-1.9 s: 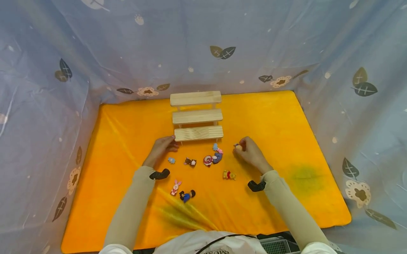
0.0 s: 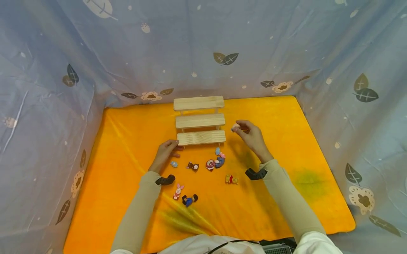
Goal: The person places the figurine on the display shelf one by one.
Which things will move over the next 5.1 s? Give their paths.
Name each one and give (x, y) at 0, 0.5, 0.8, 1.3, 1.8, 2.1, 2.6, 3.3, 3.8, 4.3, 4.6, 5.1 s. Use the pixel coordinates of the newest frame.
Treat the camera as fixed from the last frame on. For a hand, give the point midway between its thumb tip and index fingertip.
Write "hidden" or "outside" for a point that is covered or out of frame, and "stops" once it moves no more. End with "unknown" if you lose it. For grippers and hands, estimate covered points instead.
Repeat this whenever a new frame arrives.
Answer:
small beige and brown figurine: (235, 128) (233, 120) (230, 118) (226, 118) (224, 121) (223, 124) (222, 128) (222, 133) stops
right hand: (237, 125) (233, 117) (231, 115) (226, 116) (224, 120) (223, 122) (222, 125) (222, 130) (221, 132) (222, 130) (228, 125) (227, 136)

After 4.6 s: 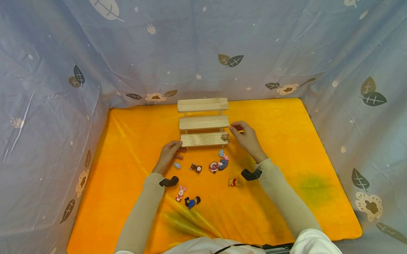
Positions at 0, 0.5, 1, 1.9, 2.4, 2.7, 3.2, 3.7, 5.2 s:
small pink figurine: (226, 157) (226, 157) (226, 157) (226, 157) (226, 157) (226, 158) (226, 158) (229, 157) (228, 133)
right hand: (231, 127) (231, 138) (229, 147) (229, 153) (226, 158) (227, 158) (226, 159) (228, 157) (229, 131)

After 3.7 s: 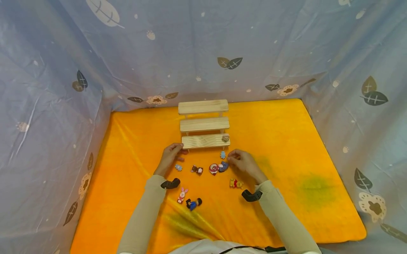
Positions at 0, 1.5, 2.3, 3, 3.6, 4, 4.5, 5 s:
small pink figurine: (230, 159) (228, 135) (221, 127) (218, 127) (216, 130) (216, 134) (216, 136) (215, 138)
right hand: (229, 158) (229, 133) (220, 125) (217, 126) (215, 130) (214, 133) (214, 136) (214, 137)

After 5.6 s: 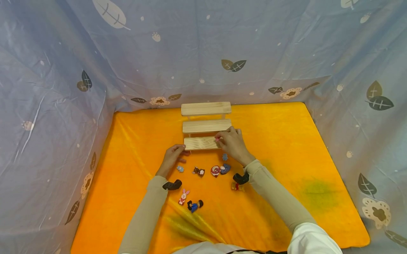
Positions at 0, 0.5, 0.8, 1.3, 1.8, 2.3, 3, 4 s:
right hand: (216, 140) (217, 142) (216, 141) (219, 137) (233, 141) (233, 152) (225, 157) (226, 159)

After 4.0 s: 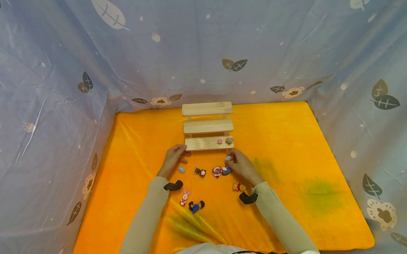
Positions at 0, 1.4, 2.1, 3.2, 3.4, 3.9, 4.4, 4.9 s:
small light blue figurine: (228, 159) (231, 159) (233, 156) (229, 154) (230, 153) (231, 143) (225, 135) (220, 127)
right hand: (227, 159) (231, 159) (231, 156) (231, 153) (229, 153) (231, 143) (227, 134) (221, 127)

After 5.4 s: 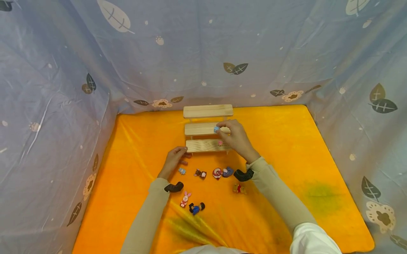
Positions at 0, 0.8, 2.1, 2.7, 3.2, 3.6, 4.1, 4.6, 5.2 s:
small light blue figurine: (216, 129) (211, 135) (209, 142) stops
right hand: (217, 129) (211, 135) (209, 142) (210, 144) (209, 144) (209, 142) (214, 129) (218, 138) (215, 155)

